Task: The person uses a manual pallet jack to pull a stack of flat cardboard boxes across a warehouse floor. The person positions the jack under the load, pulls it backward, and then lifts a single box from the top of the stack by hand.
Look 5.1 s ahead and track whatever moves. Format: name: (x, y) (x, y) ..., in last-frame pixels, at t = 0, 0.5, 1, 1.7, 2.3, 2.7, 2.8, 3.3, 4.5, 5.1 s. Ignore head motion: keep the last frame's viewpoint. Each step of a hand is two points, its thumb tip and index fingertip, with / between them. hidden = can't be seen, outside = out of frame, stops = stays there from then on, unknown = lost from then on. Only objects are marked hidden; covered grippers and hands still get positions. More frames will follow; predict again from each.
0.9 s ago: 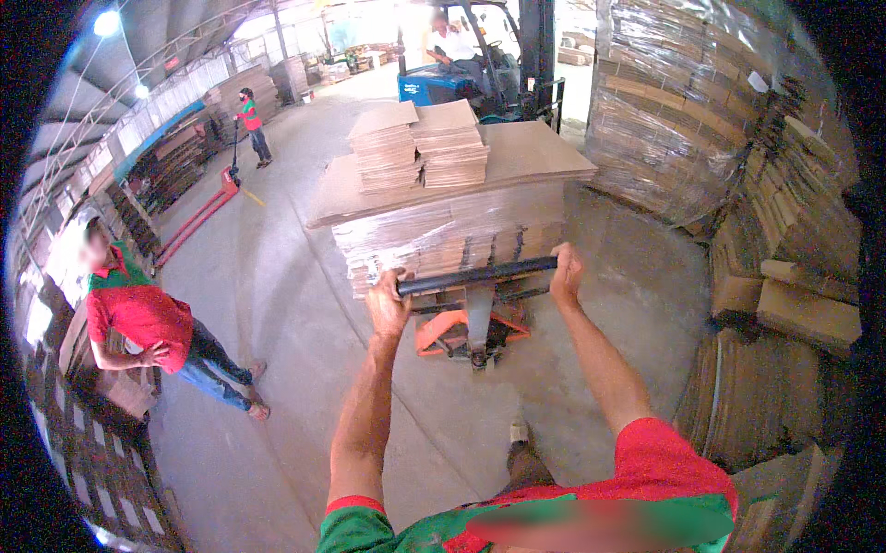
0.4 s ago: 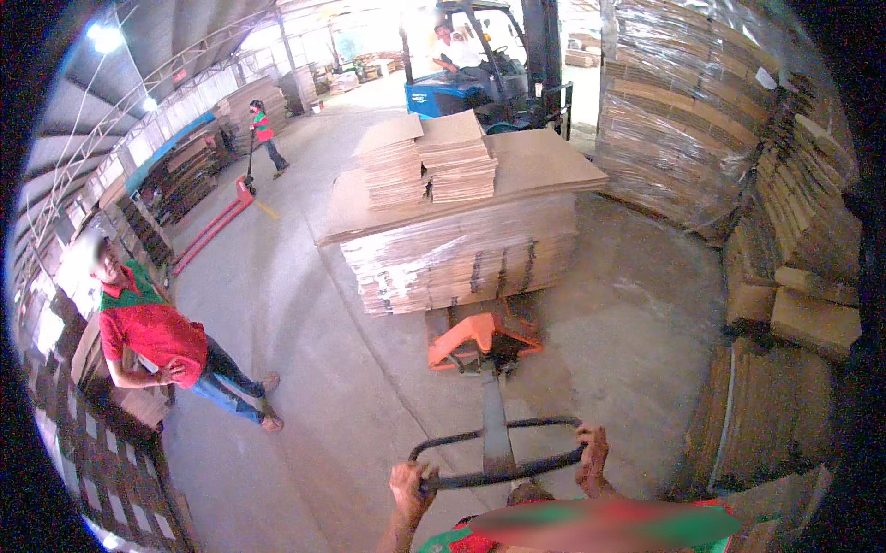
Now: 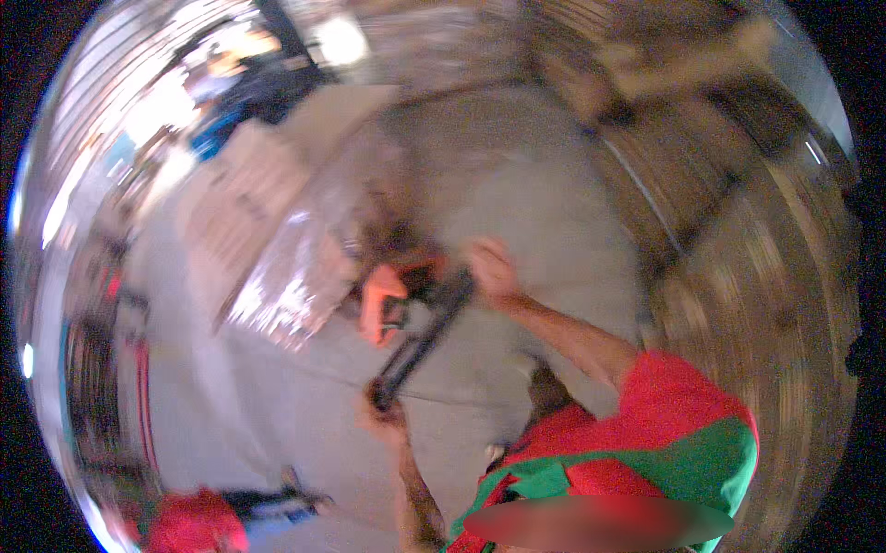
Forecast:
orange manual pallet jack: (404, 307) (439, 314) (418, 312) (382, 322) (403, 333) (428, 328) (435, 326) (456, 301) hidden hidden
left hand: (387, 393)/(377, 385) (456, 448)/(453, 447) (370, 385)/(361, 377) (432, 420)/(425, 406) (462, 446)/(455, 435) (437, 433)/(430, 423) (425, 427)/(417, 416) (413, 411)/(379, 408) (772, 74)/(767, 37) unknown
right hand: (471, 267)/(467, 258) (547, 361)/(544, 356) (460, 279)/(460, 277) (516, 315)/(514, 312) (543, 358)/(540, 353) (514, 347)/(518, 340) (502, 343)/(506, 334) (652, 256)/(659, 223) unknown

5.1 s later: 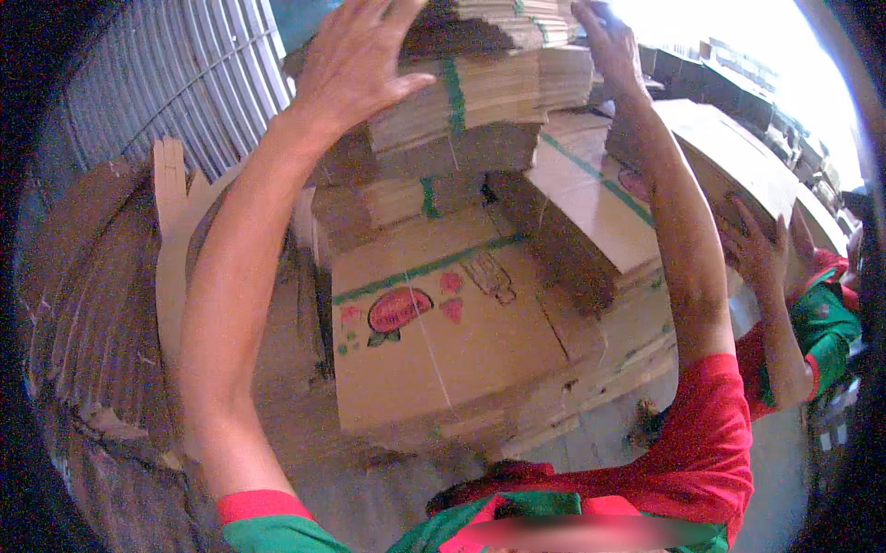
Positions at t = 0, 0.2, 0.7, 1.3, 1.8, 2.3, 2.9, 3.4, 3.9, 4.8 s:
bundle of flat printed juice cartons: (464, 25) (479, 40) (476, 41) (477, 47) (424, 84) (410, 96) (397, 281) (396, 377) (411, 375) (444, 349)
left hand: (432, 74)/outside (516, 58)/outside (531, 69)/(555, 12) (452, 78)/(441, 7) (249, 120)/(225, 74) (272, 115)/(303, 115) (234, 372)/(257, 345) (258, 475)/(265, 439) (268, 480)/(262, 430) (279, 238)/(299, 238)
right hand: (572, 18)/(581, 7) (583, 37)/(590, 35) (583, 5)/(586, 13) (592, 8)/(593, 13) (583, 16)/(597, 20) (545, 33)/(569, 30) (525, 348)/(541, 246) (544, 470)/(557, 427) (597, 458)/(604, 422) (581, 438)/(598, 405)

